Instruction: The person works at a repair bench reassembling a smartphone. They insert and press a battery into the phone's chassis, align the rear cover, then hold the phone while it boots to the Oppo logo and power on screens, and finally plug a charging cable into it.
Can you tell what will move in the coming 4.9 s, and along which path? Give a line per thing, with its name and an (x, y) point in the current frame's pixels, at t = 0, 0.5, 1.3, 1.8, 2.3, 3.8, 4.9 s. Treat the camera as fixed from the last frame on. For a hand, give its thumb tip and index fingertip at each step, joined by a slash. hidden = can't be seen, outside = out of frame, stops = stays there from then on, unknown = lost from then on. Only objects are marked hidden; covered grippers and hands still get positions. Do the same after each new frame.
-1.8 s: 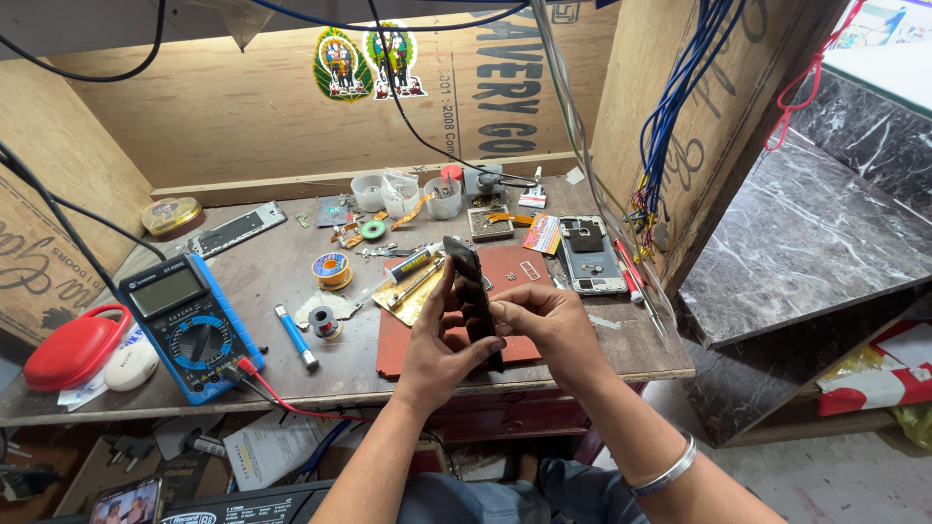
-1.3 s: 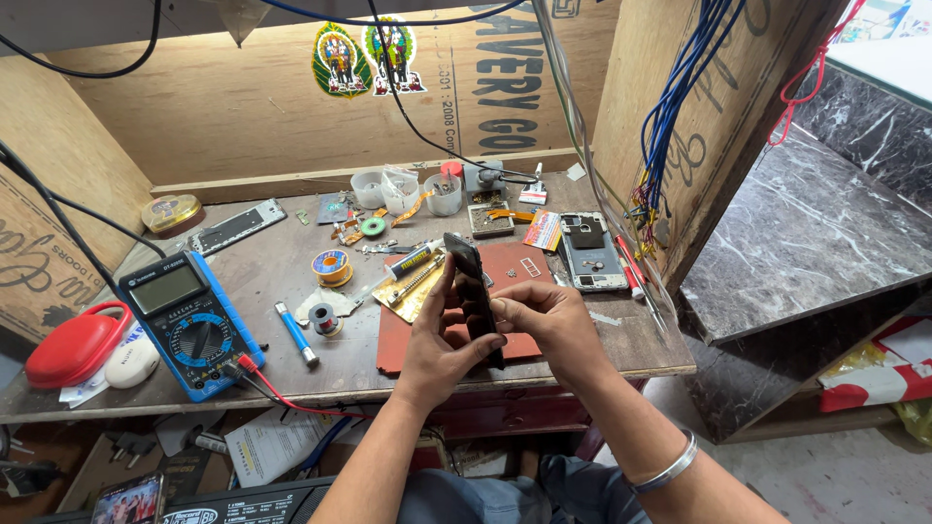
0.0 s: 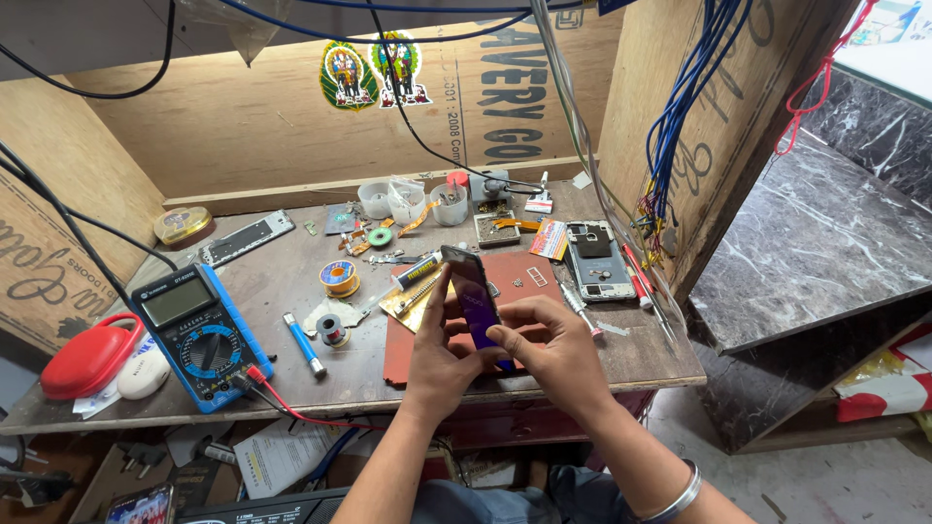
black Oppo smartphone: (476, 306) (491, 293) stops
left hand: (504, 353)/(446, 266) (478, 329)/(439, 268) (469, 322)/(475, 294) (469, 318)/(475, 293) (472, 321)/(475, 295) (470, 323)/(474, 299) (471, 330)/(474, 299)
right hand: (496, 332)/(496, 316) (511, 316)/(506, 296) (505, 320)/(502, 300) stops

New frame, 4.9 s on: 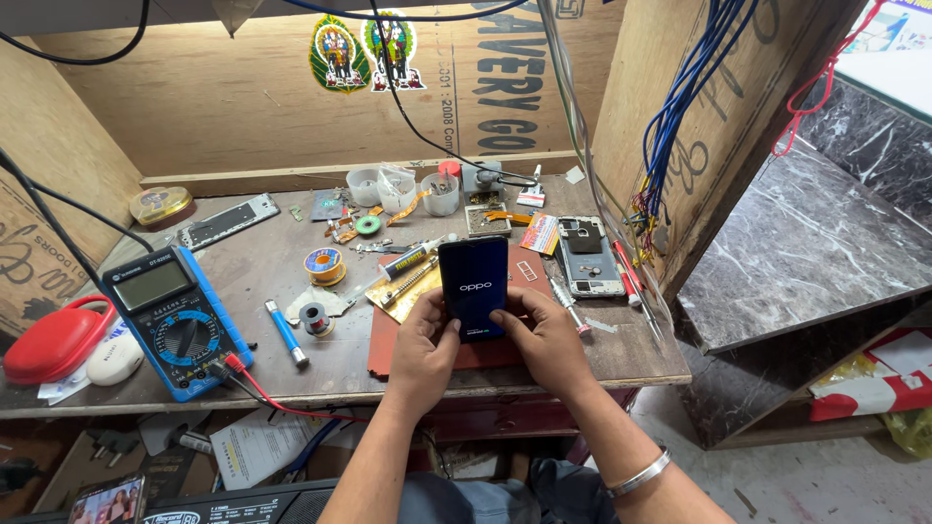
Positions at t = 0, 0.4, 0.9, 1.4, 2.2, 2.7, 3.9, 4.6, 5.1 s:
black Oppo smartphone: (476, 290) (475, 289) (475, 289) (475, 290) (473, 291) (469, 294) (468, 295) (472, 296) (475, 315)
left hand: (458, 323)/(462, 291) (458, 323)/(463, 290) (457, 323)/(463, 292) (458, 323)/(462, 293) (457, 324)/(460, 293) (454, 327)/(455, 296) (453, 327)/(453, 296) (456, 330)/(456, 300) (457, 350)/(459, 321)
right hand: (496, 315)/(492, 298) (496, 316)/(492, 298) (495, 315)/(491, 298) (496, 314)/(492, 298) (496, 317)/(492, 299) (494, 318)/(490, 298) (494, 319)/(488, 298) (496, 321)/(489, 300) (499, 332)/(497, 318)

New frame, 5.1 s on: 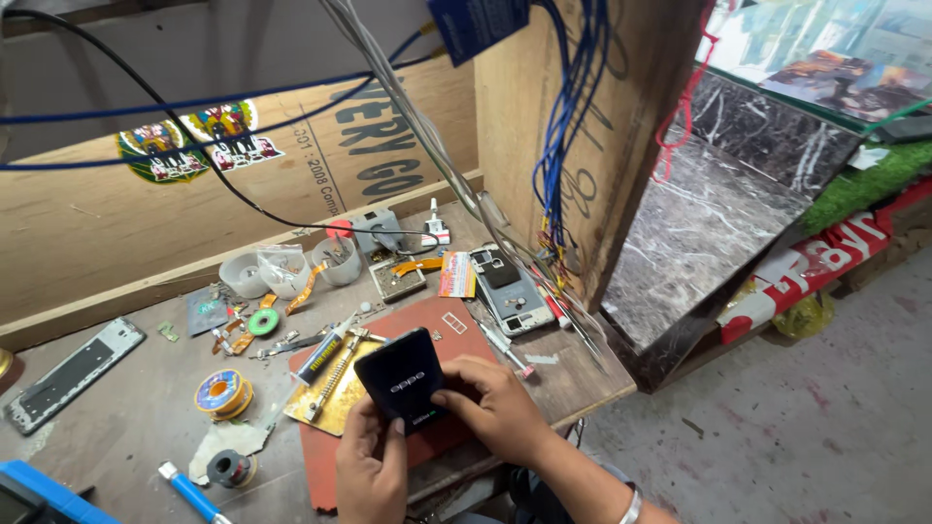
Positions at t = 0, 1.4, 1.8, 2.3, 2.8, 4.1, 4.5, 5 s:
black Oppo smartphone: (406, 383) (401, 372) (405, 363) (404, 360) (406, 364) (413, 351) stops
left hand: (399, 422)/(391, 390) (397, 410)/(392, 378) (396, 404)/(389, 368) (396, 402)/(390, 369) (398, 404)/(393, 373) (407, 405)/(399, 354) stops
right hand: (437, 398)/(430, 383) (434, 390)/(426, 370) (433, 382)/(424, 364) (434, 381)/(424, 361) (436, 382)/(427, 365) (444, 370)/(432, 354) stops

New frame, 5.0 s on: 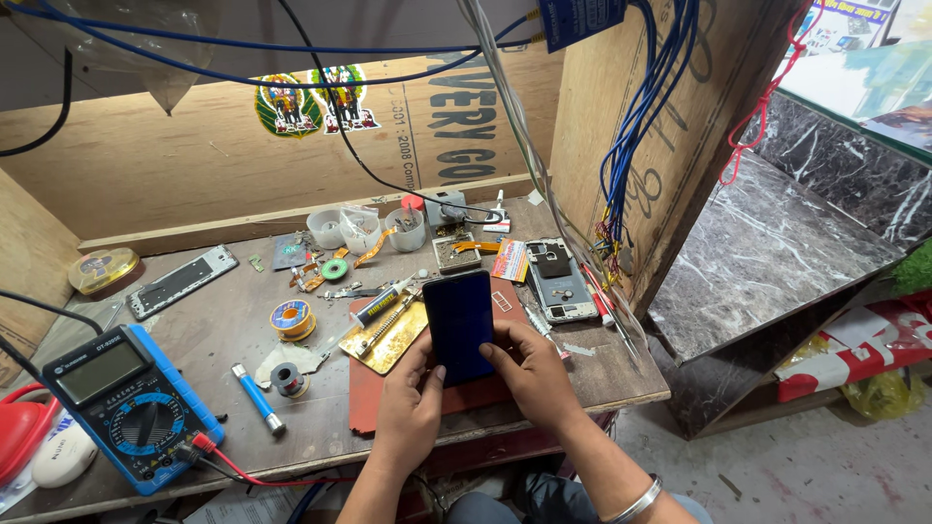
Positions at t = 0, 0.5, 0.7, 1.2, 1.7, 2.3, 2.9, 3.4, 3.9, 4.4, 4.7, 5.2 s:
black Oppo smartphone: (462, 326) (461, 328) (460, 328) (460, 328) (459, 330) (459, 328) (458, 329) (457, 329) (501, 316) (516, 309) stops
left hand: (443, 371)/(447, 327) (443, 370)/(446, 329) (443, 370)/(446, 330) (442, 371)/(443, 332) (443, 371)/(443, 332) (442, 371)/(443, 334) (442, 372)/(443, 335) (441, 372)/(442, 337) (478, 351)/(488, 323) (493, 346)/(505, 315) (497, 340)/(512, 307) (497, 334)/(509, 302)
right hand: (485, 348)/(479, 334) (483, 349)/(477, 335) (483, 349)/(477, 334) (482, 350)/(475, 335) (483, 349)/(475, 336) (483, 351)/(474, 336) (482, 350)/(473, 336) (480, 355)/(474, 335) (519, 345)/(517, 322) (530, 340)/(531, 320) (537, 335)/(540, 314) (536, 337)/(542, 312)

